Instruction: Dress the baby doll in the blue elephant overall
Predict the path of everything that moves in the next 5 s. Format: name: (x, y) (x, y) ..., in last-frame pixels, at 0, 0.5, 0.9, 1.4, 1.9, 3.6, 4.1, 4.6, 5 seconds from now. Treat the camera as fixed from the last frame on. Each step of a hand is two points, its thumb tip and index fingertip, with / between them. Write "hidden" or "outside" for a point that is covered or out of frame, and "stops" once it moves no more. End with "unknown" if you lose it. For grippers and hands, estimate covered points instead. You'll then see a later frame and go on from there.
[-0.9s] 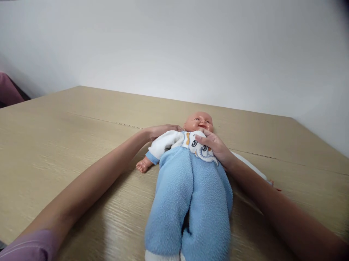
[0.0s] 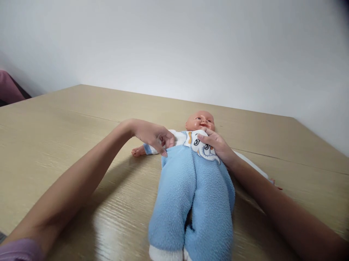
left hand: (167, 160)/(169, 153) (170, 141)/(173, 141) (230, 160)/(226, 149) (247, 158)/(241, 156) (245, 159)/(242, 152) (229, 141)/(218, 144) (218, 136)/(216, 134) (213, 140)/(218, 137) (216, 140)/(218, 138)
right hand: (195, 135)/(195, 134) (214, 149)/(215, 153) (252, 187)/(262, 169) (264, 164)/(276, 163) (238, 159)/(228, 151) unknown

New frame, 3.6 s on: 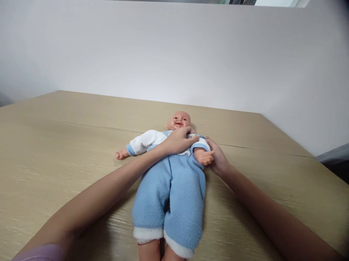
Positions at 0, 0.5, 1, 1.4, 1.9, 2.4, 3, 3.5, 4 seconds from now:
left hand: (200, 137)/(193, 140) (193, 133)/(191, 132) (190, 137)/(193, 134) (192, 137)/(193, 135) (195, 138)/(192, 134) (201, 140)/(198, 138) (207, 152)/(203, 151) (206, 144)/(207, 143) (211, 153)/(212, 143)

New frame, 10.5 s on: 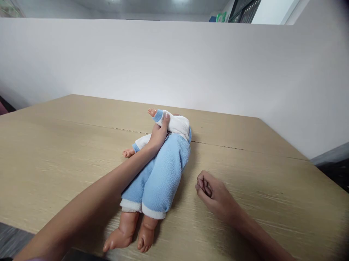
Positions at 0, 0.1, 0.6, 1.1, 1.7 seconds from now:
baby doll in white top: (167, 149) (169, 150) (178, 158) stops
blue elephant overall: (162, 161) (165, 163) (173, 169) stops
left hand: (170, 112)/(175, 119) (177, 114)/(179, 119) (212, 154)/(208, 144) (168, 140)/(167, 139) (156, 142)/(156, 141)
right hand: (198, 188)/(203, 191) (197, 185)/(198, 184) (227, 153)/(208, 153) (221, 157)/(215, 156) (220, 159)/(214, 156)

